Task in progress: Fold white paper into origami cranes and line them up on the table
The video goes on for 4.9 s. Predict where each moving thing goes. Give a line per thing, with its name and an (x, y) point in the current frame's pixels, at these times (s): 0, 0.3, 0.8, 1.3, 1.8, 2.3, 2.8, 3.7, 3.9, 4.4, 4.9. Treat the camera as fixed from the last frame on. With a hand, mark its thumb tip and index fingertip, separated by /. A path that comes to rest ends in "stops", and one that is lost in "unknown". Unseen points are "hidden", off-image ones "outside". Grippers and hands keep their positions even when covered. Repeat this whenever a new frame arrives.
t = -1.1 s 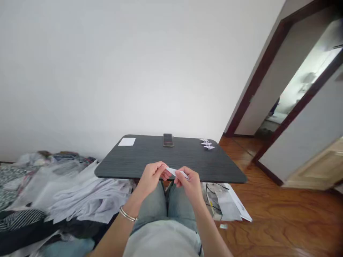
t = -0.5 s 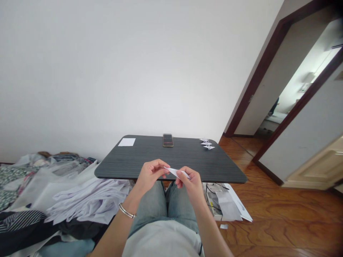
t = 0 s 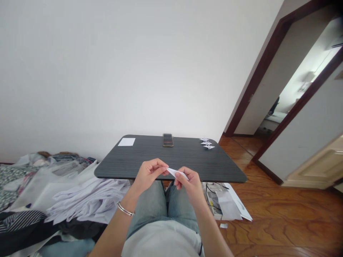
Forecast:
partly folded white paper crane: (175, 173) (175, 173) (173, 172) (173, 172) (172, 170) (173, 170) (170, 168) (168, 167) (166, 166) (168, 172) (170, 168)
left hand: (168, 167)/(167, 169) (173, 169)/(169, 171) (167, 164)/(170, 168) (172, 170)/(170, 166) (171, 167)/(168, 162) (166, 164)/(168, 160) (166, 165)/(164, 158) (165, 161)/(164, 166) (165, 161)/(164, 166) (169, 166)/(167, 170) (170, 170)/(167, 166)
right hand: (176, 172)/(177, 180) (174, 172)/(176, 180) (175, 170)/(176, 178) (177, 169)/(177, 177) (171, 172)/(173, 174) (174, 170)/(176, 177) (174, 170)/(174, 178) (172, 171)/(168, 178) (173, 171)/(170, 176) (172, 172)/(171, 171) (173, 170)/(175, 169)

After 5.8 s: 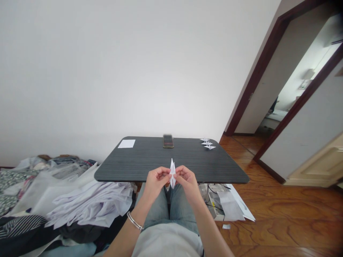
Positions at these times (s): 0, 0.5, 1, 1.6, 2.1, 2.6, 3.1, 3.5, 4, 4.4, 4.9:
right hand: (174, 174)/(175, 174) (175, 175)/(176, 176) (176, 173)/(177, 177) (175, 175)/(174, 179) (174, 178)/(176, 182) (178, 176)/(177, 178) (177, 175)/(176, 179) (176, 173)/(177, 178) (177, 172)/(179, 177) (178, 171)/(177, 178) (177, 172)/(177, 174)

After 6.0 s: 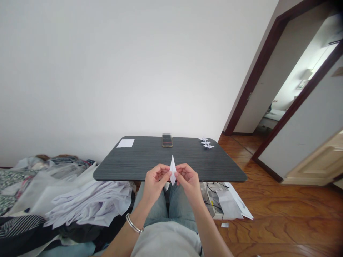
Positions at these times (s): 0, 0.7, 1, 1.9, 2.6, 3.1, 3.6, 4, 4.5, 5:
partly folded white paper crane: (173, 171) (173, 178) (173, 177) (172, 178) (174, 174) (173, 175) (171, 177) (170, 176) stops
left hand: (172, 173)/(172, 172) (173, 173)/(173, 175) (172, 173)/(173, 175) (173, 172)/(167, 172) (178, 178)/(173, 178) (178, 180)/(172, 182) (173, 172)/(171, 174) (171, 171)/(170, 172) (172, 171)/(171, 174) (173, 173)/(172, 174)

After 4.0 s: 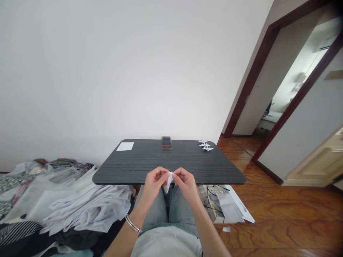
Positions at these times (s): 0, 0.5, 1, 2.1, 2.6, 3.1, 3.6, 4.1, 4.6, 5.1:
partly folded white paper crane: (170, 178) (171, 178) (171, 177) (170, 172) (169, 172) (172, 171) stops
left hand: (171, 173)/(170, 175) (172, 174)/(170, 176) (173, 175)/(171, 177) (169, 176)/(165, 170) (169, 174)/(166, 171) (170, 174)/(170, 173) (172, 177)/(171, 170) (171, 175)/(170, 169) (170, 174)/(171, 168) (172, 175)/(171, 172)

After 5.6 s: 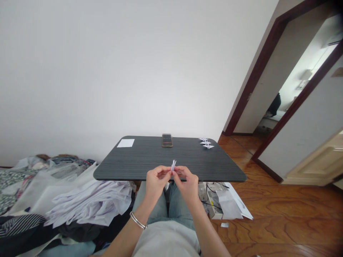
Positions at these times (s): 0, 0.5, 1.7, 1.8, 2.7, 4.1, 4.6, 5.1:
partly folded white paper crane: (173, 167) (174, 169) (175, 177) (175, 178) (175, 177) (173, 168) stops
left hand: (174, 172)/(173, 170) (173, 172)/(173, 171) (172, 179)/(171, 182) (172, 180)/(172, 183) (173, 178)/(173, 173) (172, 173)/(169, 170) stops
right hand: (173, 173)/(173, 169) (175, 172)/(173, 170) (178, 179)/(177, 180) (177, 179)/(177, 180) (177, 180)/(176, 175) (175, 172)/(175, 172) (175, 171)/(174, 176) (175, 171)/(176, 178)

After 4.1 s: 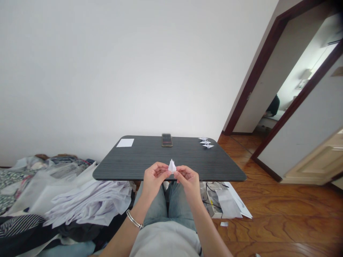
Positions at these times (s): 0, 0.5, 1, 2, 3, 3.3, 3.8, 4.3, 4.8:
partly folded white paper crane: (172, 167) (172, 166) (172, 167) (171, 168) (175, 174) (175, 175) (172, 170) (176, 171) (178, 173)
left hand: (172, 172)/(168, 169) (172, 171)/(168, 170) (172, 171)/(167, 169) (172, 169)/(171, 170) (175, 174)/(175, 177) (176, 174)/(175, 179) (172, 170)/(171, 175) (175, 175)/(176, 177) (175, 177)/(177, 181)
right hand: (175, 172)/(174, 171) (175, 170)/(174, 175) (174, 170)/(175, 177) (173, 172)/(175, 179) (180, 170)/(178, 172) (180, 170)/(180, 174) (174, 173)/(173, 175) (176, 173)/(176, 176) (176, 174)/(177, 178)

